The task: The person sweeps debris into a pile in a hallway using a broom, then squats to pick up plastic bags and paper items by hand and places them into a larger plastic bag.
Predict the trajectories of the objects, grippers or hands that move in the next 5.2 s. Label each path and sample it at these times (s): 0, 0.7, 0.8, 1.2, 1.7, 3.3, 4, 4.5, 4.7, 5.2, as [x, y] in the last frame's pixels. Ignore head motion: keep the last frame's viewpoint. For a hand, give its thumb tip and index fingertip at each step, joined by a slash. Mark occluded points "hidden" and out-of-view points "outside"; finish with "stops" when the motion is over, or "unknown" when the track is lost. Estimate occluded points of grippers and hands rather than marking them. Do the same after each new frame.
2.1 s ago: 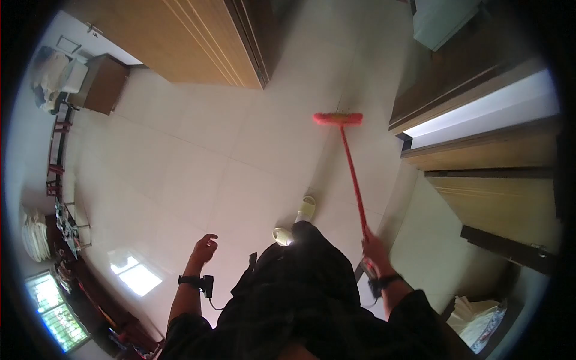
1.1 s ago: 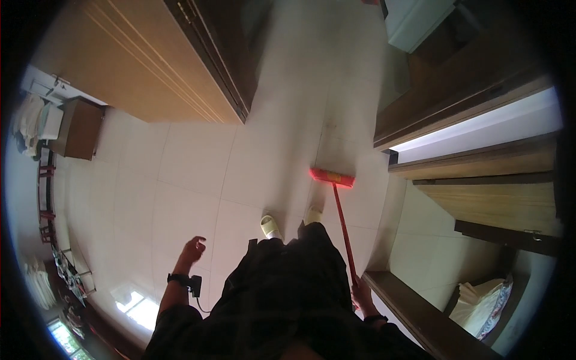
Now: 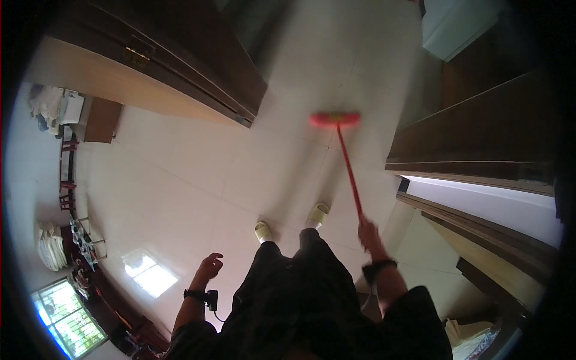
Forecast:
red broom: [347, 160] [337, 192] [338, 176] [368, 143] [372, 146] [376, 102] [372, 157] [351, 150] [353, 140] [369, 147]
left hand: [217, 261]/[221, 256] [229, 256]/[231, 252] [226, 257]/[228, 253] [215, 207]/[217, 202] [222, 247]/[224, 242] [219, 246]/[222, 241] [235, 226]/[238, 220] [232, 210]/[234, 206] [235, 219]/[238, 214] [235, 188]/[238, 183]
right hand: [359, 220]/[359, 214] [350, 259]/[351, 244] [352, 233]/[349, 224] [379, 208]/[380, 194] [386, 193]/[384, 201] [410, 156]/[409, 152] [383, 212]/[382, 214] [374, 210]/[373, 207] [372, 199]/[371, 190] [384, 208]/[383, 204]

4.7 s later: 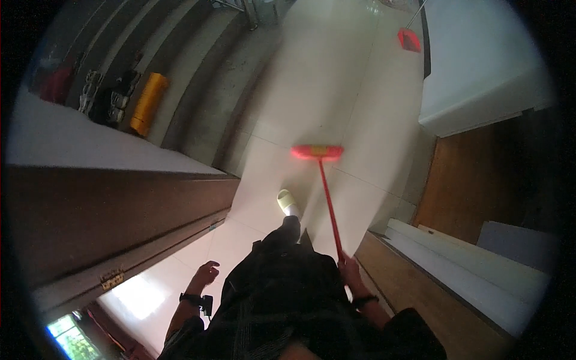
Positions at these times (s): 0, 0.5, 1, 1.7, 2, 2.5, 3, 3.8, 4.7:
red broom: [328, 200] [343, 210] [368, 138] [377, 132] [368, 147] [376, 104] [263, 197] [375, 64] [336, 99]
left hand: [215, 269]/[217, 264] [214, 249]/[216, 243] [204, 241]/[204, 236] [228, 250]/[229, 245] [220, 246]/[221, 240] [230, 272]/[230, 266] [256, 308]/[255, 303] [299, 211]/[295, 207] [328, 256]/[324, 251]
right hand: [341, 258]/[341, 249] [351, 270]/[351, 264] [379, 179]/[376, 178] [385, 180]/[385, 183] [383, 209]/[381, 204] [392, 141]/[390, 140] [332, 191]/[317, 188] [438, 62]/[426, 58] [402, 76]/[390, 76]

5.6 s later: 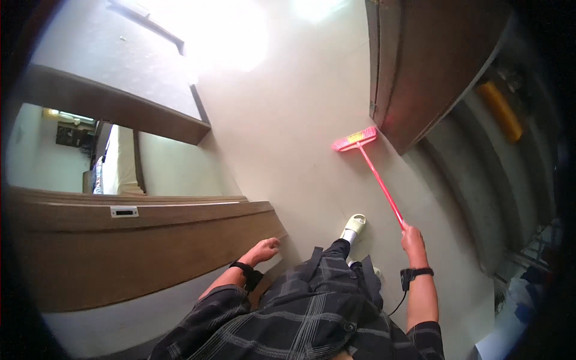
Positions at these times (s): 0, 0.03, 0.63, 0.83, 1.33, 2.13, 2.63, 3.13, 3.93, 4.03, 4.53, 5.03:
red broom: [376, 176] [380, 181] [428, 245] [386, 195] [374, 154] [387, 196] [385, 177] [416, 236] [442, 297] [449, 290] [451, 280] [457, 315]
left hand: [277, 246]/[280, 240] [277, 247]/[280, 241] [307, 226]/[312, 221] [292, 232]/[295, 227] [277, 241]/[279, 236] [280, 229]/[284, 224] [281, 219]/[284, 213] [299, 215]/[303, 211] [317, 213]/[321, 211] [321, 214]/[324, 211] [353, 228]/[355, 223] [370, 226]/[372, 220]
right hand: [403, 229]/[404, 217] [405, 237]/[406, 226] [422, 316]/[427, 306] [409, 267]/[411, 255] [393, 210]/[392, 198] [389, 257]/[391, 247] [395, 237]/[396, 226] [401, 305]/[408, 294] [423, 350]/[429, 341] [430, 342]/[436, 333] [433, 328]/[437, 321] [429, 343]/[433, 338]

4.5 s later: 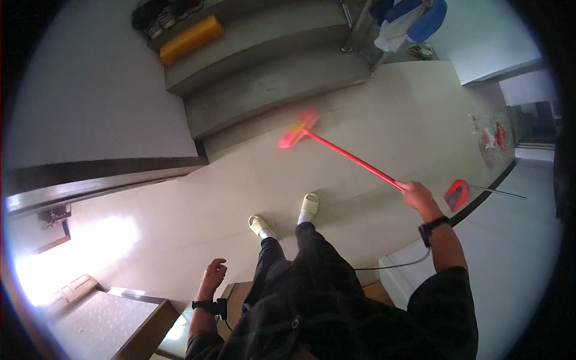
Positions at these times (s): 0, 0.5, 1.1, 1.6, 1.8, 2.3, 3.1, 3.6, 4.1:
red broom: [347, 155] [410, 141] [409, 212] [328, 264] [324, 246] [413, 208] [409, 165] [384, 166] [469, 157]
left hand: [225, 267]/[225, 261] [222, 257]/[222, 251] [215, 226]/[218, 220] [188, 200]/[194, 194] [197, 183]/[202, 178] [216, 142]/[220, 140] [326, 47]/[329, 50] [311, 41]/[312, 44] [388, 49]/[388, 51]
right hand: [404, 189]/[397, 181] [431, 188]/[428, 181] [413, 264]/[413, 256] [292, 314]/[296, 308] [276, 304]/[284, 297] [383, 245]/[380, 243] [368, 200]/[374, 197] [337, 204]/[354, 196] [454, 178]/[452, 177]

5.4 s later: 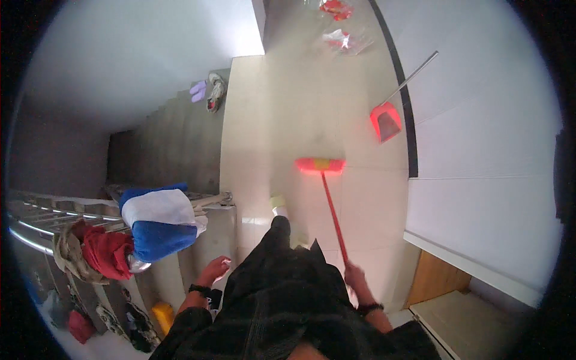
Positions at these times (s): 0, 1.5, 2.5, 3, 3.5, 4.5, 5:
red broom: [332, 210] [359, 111] [321, 55] [326, 57] [343, 27] [371, 73] [366, 53]
left hand: [226, 265]/[228, 260] [254, 165]/[253, 163] [218, 99]/[221, 98] [208, 86]/[212, 86] [224, 87]/[227, 88] [272, 54]/[273, 56] [257, 50]/[256, 52]
right hand: [344, 266]/[344, 258] [388, 163]/[385, 151] [338, 86]/[337, 84] [344, 89]/[345, 82] [366, 49]/[364, 49] [384, 106]/[385, 99] [373, 92]/[374, 86]

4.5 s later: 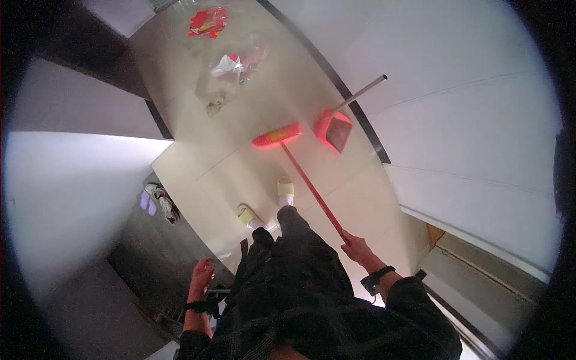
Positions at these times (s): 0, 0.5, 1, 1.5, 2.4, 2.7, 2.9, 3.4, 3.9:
red broom: [308, 183] [289, 170] [338, 250] [385, 211] [369, 230] [385, 253] [411, 256] [391, 226] [375, 225]
left hand: [211, 266]/[211, 260] [197, 270]/[196, 264] [197, 258]/[198, 252] [210, 249]/[212, 244] [223, 241]/[226, 237] [237, 241]/[239, 236] [258, 241]/[260, 234] [244, 238]/[244, 233] [210, 228]/[212, 225]
right hand: [341, 240]/[339, 223] [324, 234]/[322, 218] [337, 306]/[340, 293] [373, 244]/[373, 237] [354, 283]/[358, 273] [364, 296]/[367, 289] [393, 272]/[394, 273] [372, 262]/[373, 257] [355, 262]/[356, 258]

